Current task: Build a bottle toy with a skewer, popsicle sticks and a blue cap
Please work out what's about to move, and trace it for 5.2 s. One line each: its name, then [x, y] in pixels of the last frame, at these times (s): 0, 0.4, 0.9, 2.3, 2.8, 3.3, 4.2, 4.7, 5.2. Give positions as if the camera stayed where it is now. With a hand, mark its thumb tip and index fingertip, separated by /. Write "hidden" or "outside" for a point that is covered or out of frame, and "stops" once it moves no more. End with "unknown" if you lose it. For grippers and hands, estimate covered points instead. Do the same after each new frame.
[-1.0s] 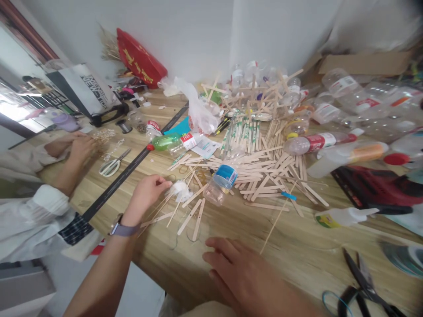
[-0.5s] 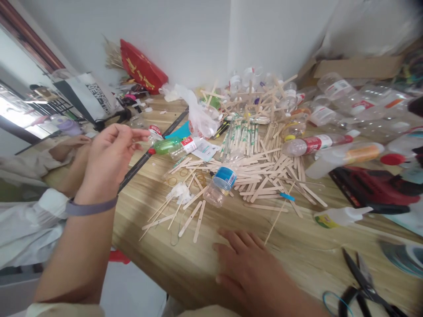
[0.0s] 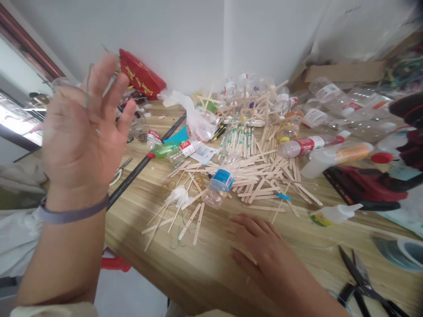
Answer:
thin curved wire: [176, 246] [176, 246] [176, 246] [141, 128] hidden hidden [348, 266] [345, 274] [341, 287]
short bent green wire: [89, 85] [98, 103] hidden hidden hidden hidden hidden hidden hidden
short thin wooden stick: hidden hidden hidden hidden hidden hidden [307, 257] [328, 263] [370, 254]
left hand: [95, 103]/[104, 122] [107, 90]/[135, 154] [86, 94]/[100, 115] [137, 121]/[134, 121] [172, 170]/[177, 167] unknown
right hand: [236, 246]/[225, 234] [228, 215]/[229, 182] [217, 275]/[204, 270] unknown

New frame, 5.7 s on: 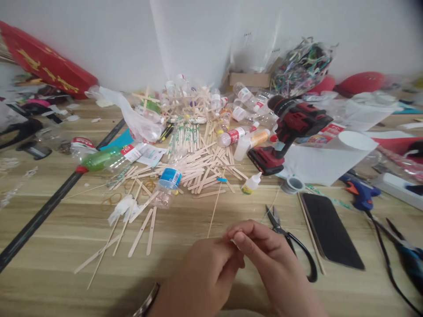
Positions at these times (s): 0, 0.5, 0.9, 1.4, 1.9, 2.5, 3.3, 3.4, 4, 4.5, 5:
clear plastic bottle with blue label: [171, 178] [172, 174] [186, 202] [200, 212] [201, 217] [204, 223] [207, 236] [207, 237] [206, 229] [202, 224] [204, 234]
thin curved wire: [230, 242] [218, 249] [219, 241] [216, 238] [213, 237] [218, 233] hidden hidden hidden hidden hidden
left hand: [237, 252]/[244, 272] [179, 174]/[171, 172] [191, 196]/[186, 183] [206, 218]/[192, 193] [211, 222]/[192, 196] [214, 223]/[197, 202] [210, 219]/[202, 208] [212, 221]/[202, 210] [221, 231]/[198, 205] [211, 223]/[193, 203] [208, 218]/[203, 209]
right hand: [234, 230]/[230, 241] [225, 234]/[220, 241] [229, 226]/[224, 231] [226, 228]/[237, 251] [216, 227]/[233, 241] [217, 231]/[221, 249] [220, 226]/[222, 234] [217, 232]/[223, 239] [228, 244]/[214, 211] [216, 253]/[212, 208] [217, 234]/[216, 245]

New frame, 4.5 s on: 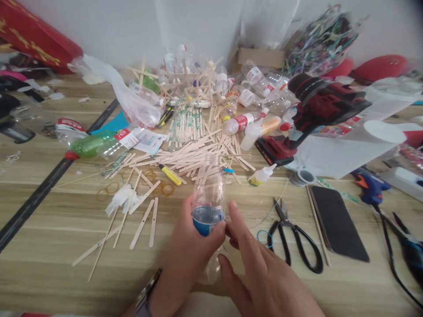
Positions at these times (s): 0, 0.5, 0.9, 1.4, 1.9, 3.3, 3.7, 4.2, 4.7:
clear plastic bottle with blue label: [209, 218] [212, 228] [215, 233] [217, 237] [214, 236] [215, 238] [211, 238] [208, 238] [193, 238]
thin curved wire: hidden hidden hidden hidden hidden [222, 220] [220, 223] [218, 226] [217, 229]
left hand: [220, 218]/[199, 196] [217, 214]/[210, 202] [216, 209]/[213, 206] [224, 219]/[214, 207] [207, 206]/[210, 207] [208, 222]/[212, 209] unknown
right hand: [229, 254]/[227, 205] [229, 232]/[228, 243] [228, 226]/[229, 233] [236, 219]/[232, 226] [231, 226]/[232, 243] [235, 229]/[228, 227] [227, 230]/[222, 231] [216, 269]/[207, 248] [229, 243]/[220, 228]

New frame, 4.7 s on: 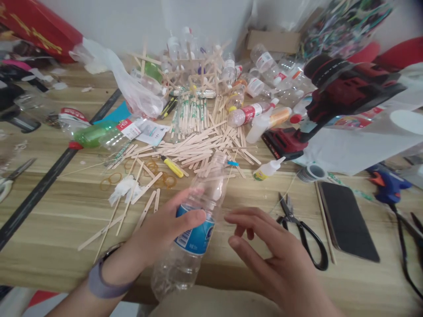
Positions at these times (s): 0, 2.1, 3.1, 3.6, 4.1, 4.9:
clear plastic bottle with blue label: [194, 230] [214, 234] [216, 238] [217, 239] [211, 241] [200, 245]
thin curved wire: [218, 222] hidden hidden hidden hidden [240, 237]
left hand: [204, 208]/[203, 192] [214, 229]/[218, 208] unknown
right hand: [230, 236]/[222, 220] [228, 216]/[236, 201] [241, 223]/[248, 181] [247, 227]/[249, 187] [245, 248]/[229, 223] [265, 234]/[258, 194]

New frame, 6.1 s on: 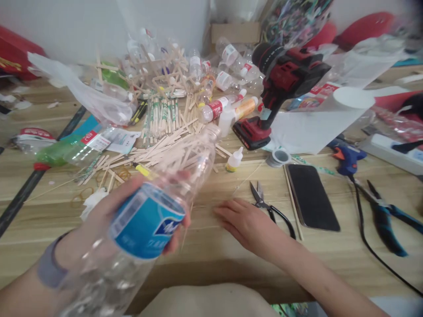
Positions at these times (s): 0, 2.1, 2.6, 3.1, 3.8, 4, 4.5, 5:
clear plastic bottle with blue label: [148, 220] [174, 242] [174, 244] [175, 246] [141, 281] [140, 289] [192, 230] [175, 193]
left hand: [145, 173]/[191, 180] [175, 245]/[180, 213] [180, 255]/[191, 208] [181, 258]/[187, 210] [151, 242]/[182, 219] [157, 256]/[183, 228] unknown
right hand: [224, 222]/[212, 217] [193, 288]/[183, 230] [189, 294]/[184, 230] [185, 277]/[180, 220] [226, 209]/[222, 192] [227, 223]/[222, 208] [236, 222]/[227, 230] [229, 217]/[220, 226]

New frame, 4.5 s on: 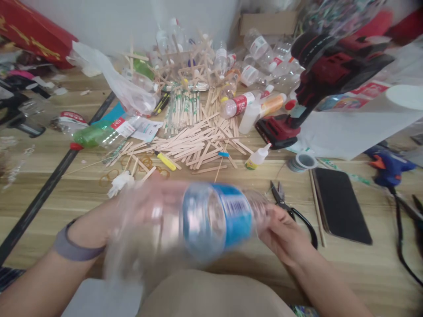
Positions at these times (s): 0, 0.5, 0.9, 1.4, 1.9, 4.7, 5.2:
clear plastic bottle with blue label: [215, 218] [202, 181] [194, 187] [178, 180] [183, 181] hidden [196, 190]
thin curved wire: hidden [222, 241] [224, 242] [221, 242] [219, 243] [226, 293] [215, 267]
right hand: [262, 216]/[251, 223] [254, 210]/[243, 218] [254, 208]/[245, 213] [236, 230]/[224, 215] [236, 227]/[218, 214] unknown

